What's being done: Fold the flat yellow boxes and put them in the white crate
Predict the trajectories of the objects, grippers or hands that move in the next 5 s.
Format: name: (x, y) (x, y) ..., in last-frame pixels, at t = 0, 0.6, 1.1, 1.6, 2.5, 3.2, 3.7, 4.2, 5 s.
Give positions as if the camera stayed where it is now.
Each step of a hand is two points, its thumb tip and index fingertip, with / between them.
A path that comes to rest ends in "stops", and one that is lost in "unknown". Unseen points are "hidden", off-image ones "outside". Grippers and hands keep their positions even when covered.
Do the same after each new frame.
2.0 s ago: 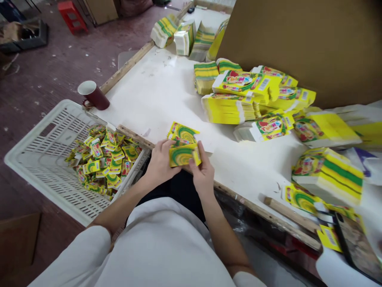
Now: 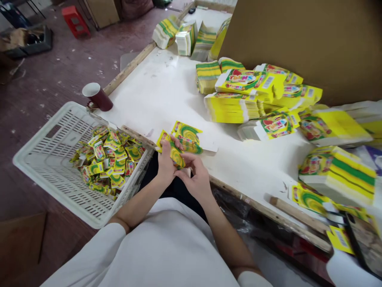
yellow printed box: (171, 150) (183, 151) (181, 161) (187, 170) (185, 162) (186, 159) stops
left hand: (164, 140)/(175, 142) (175, 149)/(179, 151) (185, 182)/(186, 147) (182, 175)/(195, 159) (184, 169)/(187, 154) (187, 167)/(181, 149) (184, 164)/(181, 155) stops
right hand: (176, 169)/(181, 157) (190, 157)/(188, 155) (195, 169)/(184, 169) (192, 168)/(180, 151) (185, 170)/(194, 146) (199, 162)/(199, 151) (201, 160)/(202, 165) (198, 166)/(195, 170) (201, 166)/(192, 162)

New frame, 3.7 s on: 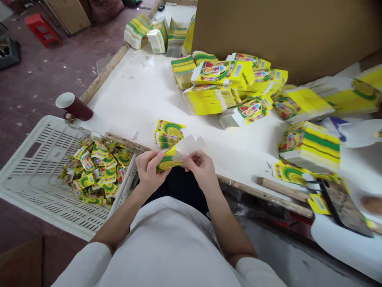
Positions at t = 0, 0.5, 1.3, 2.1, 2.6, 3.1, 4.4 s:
left hand: (170, 162)/(163, 154) (169, 161)/(159, 154) (171, 162)/(163, 154) (175, 166)/(173, 147) (160, 155)/(152, 145) (157, 152)/(150, 145) (159, 157)/(157, 152)
right hand: (183, 156)/(187, 161) (181, 162)/(181, 166) (183, 162)/(177, 160) (175, 165)/(173, 145) (180, 169)/(172, 158) (177, 168)/(169, 158) (174, 162)/(177, 148)

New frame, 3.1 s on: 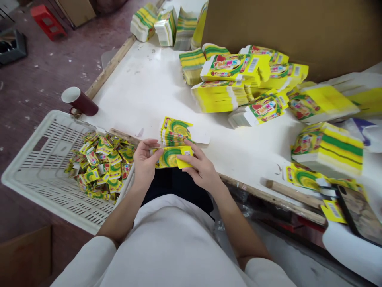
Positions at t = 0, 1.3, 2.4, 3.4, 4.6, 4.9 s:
yellow printed box: (180, 129) (180, 129) (180, 129) (181, 130) (176, 147) (172, 154)
left hand: (163, 149)/(156, 142) (165, 155)/(163, 150) (170, 155)/(166, 150) (100, 152)/(88, 154) (168, 148)/(167, 145) (160, 147)/(158, 144)
right hand: (184, 167)/(176, 156) (182, 161)/(185, 147) (182, 164)/(184, 140) (186, 139)/(186, 128) (181, 155)/(182, 155) (182, 159)/(178, 157)

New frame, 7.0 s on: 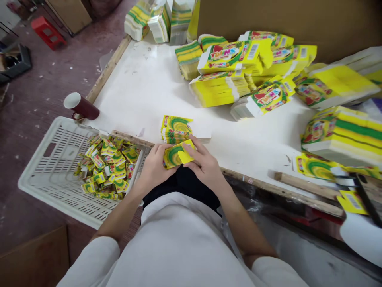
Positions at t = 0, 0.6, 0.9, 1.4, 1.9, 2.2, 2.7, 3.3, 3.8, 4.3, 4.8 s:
yellow printed box: (180, 128) (180, 128) (180, 127) (156, 152) (169, 150) (169, 153) (175, 149) (183, 157) (187, 158) (180, 154) (178, 153)
left hand: (177, 164)/(174, 148) (173, 164)/(169, 145) (122, 159)/(106, 143) (152, 141)/(166, 139) (165, 147)/(165, 145) (148, 157)/(162, 132) (185, 160)/(169, 138) (187, 168)/(179, 143) (185, 169)/(184, 155) (178, 164)/(176, 147) (177, 164)/(175, 145)
right hand: (185, 160)/(181, 144) (177, 162)/(181, 139) (188, 137)/(188, 121) (173, 167)/(175, 151) (177, 157)/(179, 153) (190, 153)/(183, 154) (189, 168)/(188, 155) (193, 147)/(182, 151) (184, 161)/(177, 148) (186, 159)/(184, 141) (180, 162)/(184, 138)

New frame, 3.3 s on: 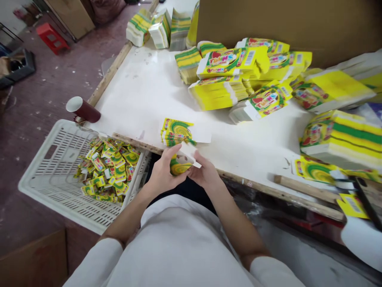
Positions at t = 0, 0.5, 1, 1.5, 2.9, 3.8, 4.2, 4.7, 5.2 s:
yellow printed box: (180, 131) (180, 131) (180, 131) (180, 131) (173, 149) (180, 159) (188, 163) (182, 161) (178, 157)
left hand: (186, 171)/(178, 147) (185, 173)/(184, 158) (178, 167)/(176, 150) (176, 167)/(175, 149) (158, 148)/(163, 146) (185, 172)/(177, 144) (186, 174)/(184, 156) (186, 173)/(181, 147) (177, 168)/(177, 150)
right hand: (193, 151)/(181, 154) (183, 165)/(177, 151) (185, 162)/(184, 144) (180, 166)/(184, 142) (180, 157)/(181, 159) (187, 147)/(183, 153) (187, 156)/(184, 152) (187, 160)/(180, 143) (185, 169)/(178, 162)

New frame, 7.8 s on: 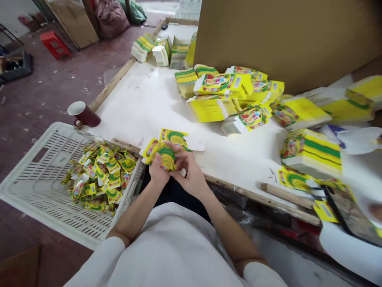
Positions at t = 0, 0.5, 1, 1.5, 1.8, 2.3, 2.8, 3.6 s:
yellow printed box: (161, 155) (173, 150) (177, 159) (180, 166) (179, 161) (183, 167) (178, 154) (166, 160)
left hand: (158, 151)/(169, 144) (164, 149)/(167, 146) (181, 185)/(176, 149) (184, 179)/(179, 151) (182, 174)/(173, 158) (180, 178)/(180, 154) (170, 159)/(159, 149) (156, 157)/(153, 151)
right hand: (170, 172)/(175, 158) (179, 159)/(177, 154) (185, 169)/(174, 168) (190, 155)/(188, 156) (198, 164)/(181, 161) (181, 168)/(177, 154) (186, 163)/(186, 147) (176, 166)/(182, 145)

